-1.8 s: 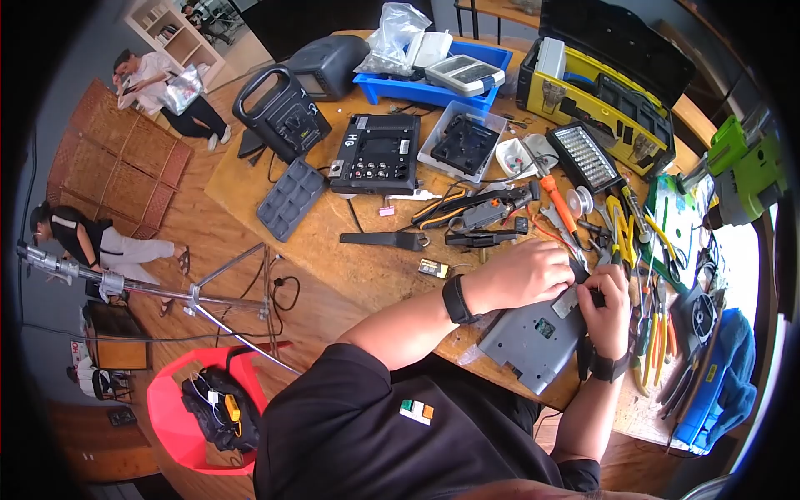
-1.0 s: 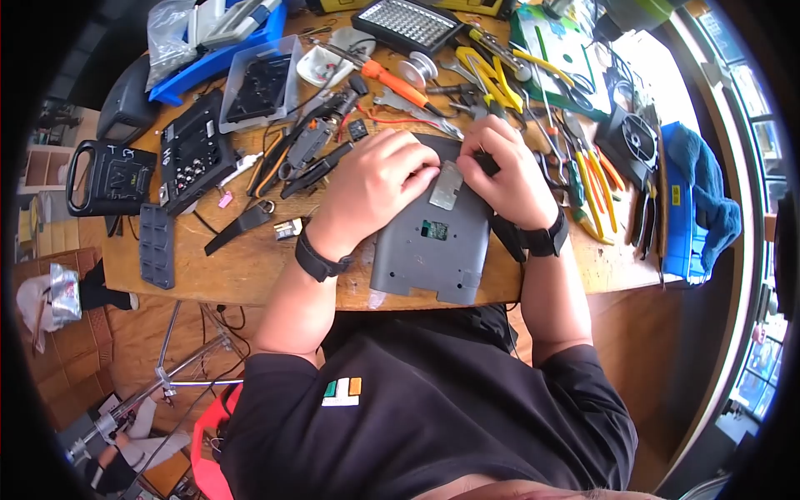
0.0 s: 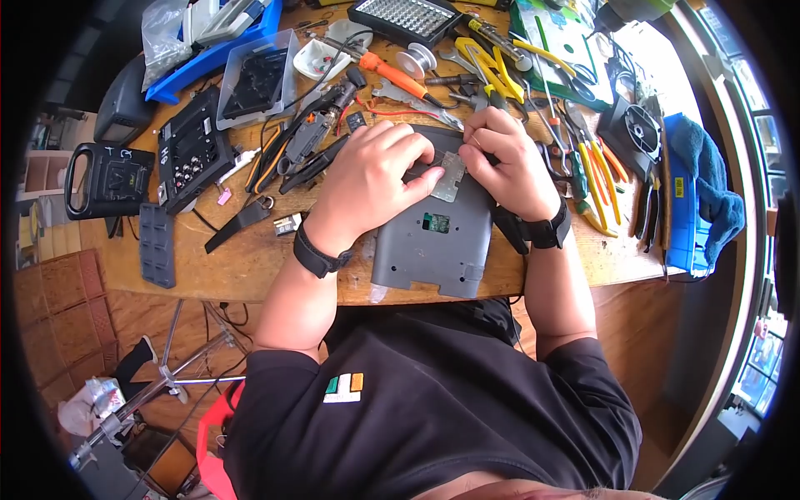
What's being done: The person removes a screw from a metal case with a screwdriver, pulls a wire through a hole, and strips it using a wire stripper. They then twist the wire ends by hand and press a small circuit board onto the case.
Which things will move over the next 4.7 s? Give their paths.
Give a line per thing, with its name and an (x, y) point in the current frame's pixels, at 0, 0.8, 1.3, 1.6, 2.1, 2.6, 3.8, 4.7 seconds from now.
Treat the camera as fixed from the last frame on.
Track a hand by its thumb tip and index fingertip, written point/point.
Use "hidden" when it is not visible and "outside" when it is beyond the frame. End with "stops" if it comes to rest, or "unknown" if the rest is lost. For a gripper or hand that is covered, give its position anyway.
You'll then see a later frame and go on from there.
left hand: (434, 169)/(419, 164) (434, 168)/(410, 171) (423, 174)/(399, 181) (419, 175)/(396, 181) (426, 164)/(404, 169) (441, 180)/(424, 183) (435, 164)/(417, 166) (432, 161)/(422, 166)

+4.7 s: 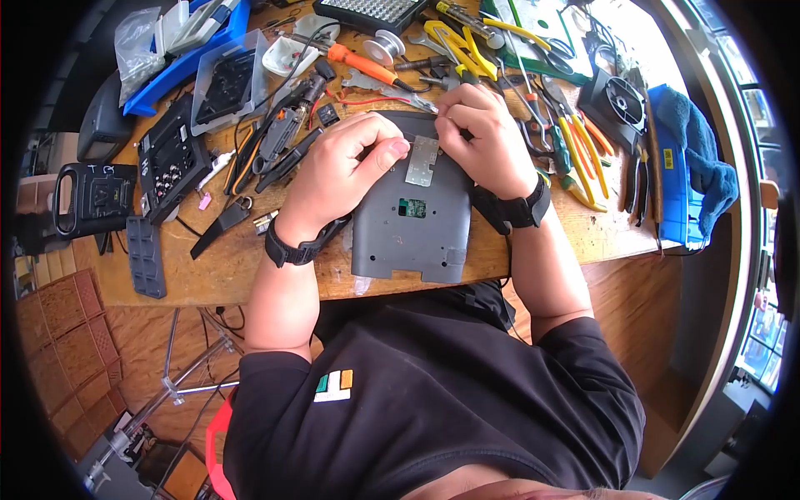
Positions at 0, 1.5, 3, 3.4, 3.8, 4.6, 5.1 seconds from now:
left hand: (400, 145)/(391, 151) (417, 176)/(398, 173) (421, 174)/(400, 168) (422, 171)/(401, 166) (419, 170)/(401, 164) (419, 163)/(399, 160) (417, 160)/(401, 155)
right hand: (438, 127)/(448, 130) (434, 130)/(426, 129) (436, 140)/(432, 147) (433, 140)/(433, 142) (431, 145)/(431, 148) (428, 143)/(428, 144) (427, 141)/(427, 142)

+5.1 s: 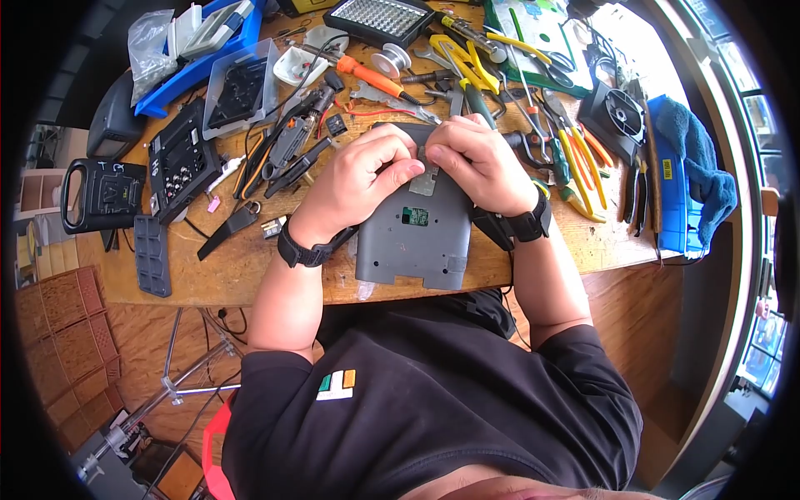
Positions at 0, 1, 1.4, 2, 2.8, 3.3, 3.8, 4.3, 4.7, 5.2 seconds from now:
left hand: (421, 171)/(406, 165) (416, 166)/(406, 165) (410, 159)/(397, 167) (396, 146)/(378, 159) (398, 148)/(381, 159) (401, 154)/(387, 161) (405, 155)/(388, 159) (406, 156)/(390, 156) (408, 156)/(386, 160) (407, 159)/(380, 163)
right hand: (430, 153)/(431, 154) (435, 145)/(436, 150) (437, 144)/(439, 150) (466, 129)/(472, 108) (360, 499)/(331, 479) outside outside outside outside/(482, 494) unknown

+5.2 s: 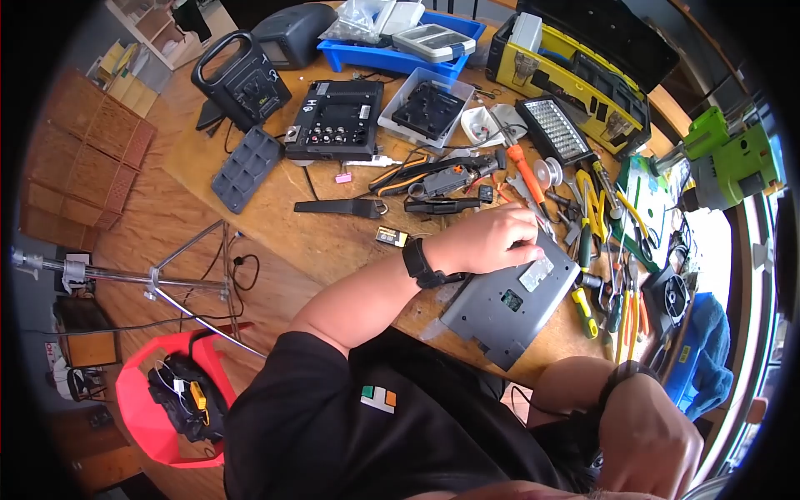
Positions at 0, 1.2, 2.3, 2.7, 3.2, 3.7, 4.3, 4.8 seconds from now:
left hand: (539, 257)/(517, 247) (539, 258)/(520, 248) (537, 235)/(528, 237) (539, 253)/(527, 256) (539, 236)/(526, 240) (538, 238)/(528, 236) (540, 254)/(530, 250) (540, 249)/(528, 245)

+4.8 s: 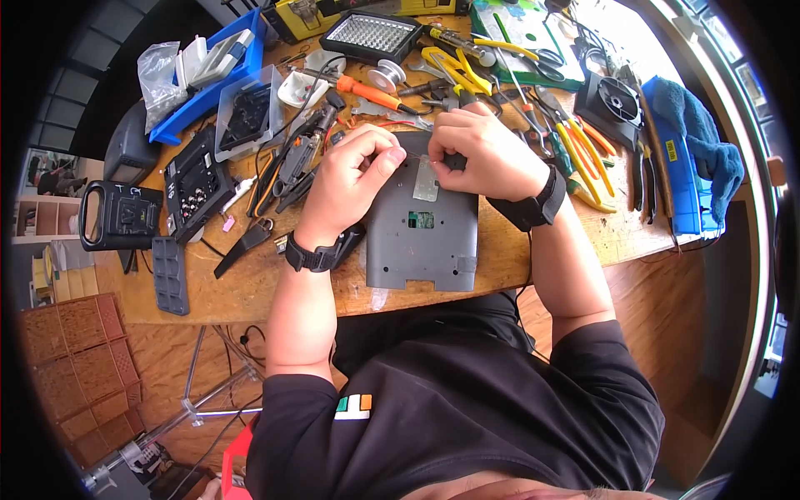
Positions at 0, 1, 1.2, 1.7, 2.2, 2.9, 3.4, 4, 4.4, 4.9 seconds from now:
thin bare wire: (416, 155) (419, 154) (422, 155) (417, 156) (412, 159) (416, 156) (408, 163) (404, 169) (404, 177) (406, 176)
left hand: (400, 153)/(391, 157) (390, 152)/(397, 145) (391, 156)/(400, 147) (389, 158)/(401, 150) stops
right hand: (442, 167)/(449, 163) (451, 154)/(453, 149) (449, 154)/(446, 149) (436, 165)/(433, 155) (436, 167)/(427, 154) (436, 151)/(433, 144) (422, 173)/(418, 157) stops

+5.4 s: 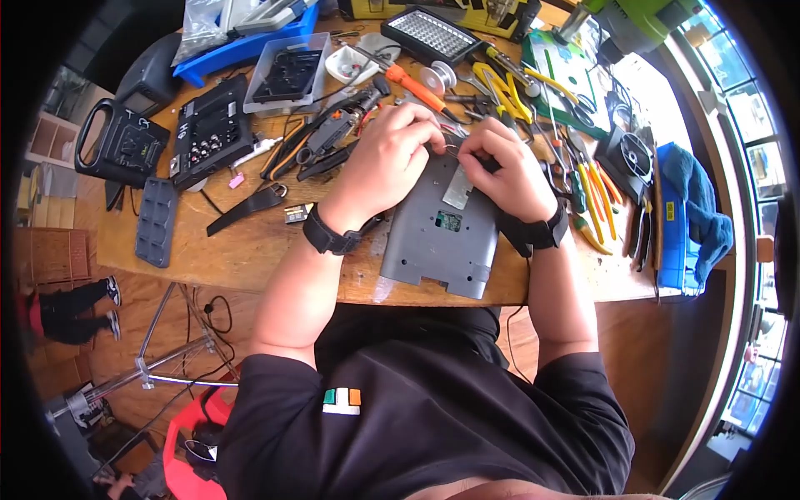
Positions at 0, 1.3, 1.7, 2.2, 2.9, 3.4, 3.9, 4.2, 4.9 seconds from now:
left hand: (422, 146)/(434, 145) (445, 149)/(442, 145) (448, 149)/(443, 144) (446, 153)/(440, 148) (441, 147)/(433, 141) (441, 144)/(427, 144) (442, 140)/(430, 144) (440, 140)/(428, 145) (436, 142)/(425, 143)
right hand: (463, 162)/(468, 155) (470, 173)/(470, 168) (473, 171)/(469, 164) (472, 170)/(472, 163) (477, 157)/(476, 152) (476, 154)/(474, 149) (477, 153)/(477, 148) (478, 154)/(477, 148) (476, 149)/(478, 137)

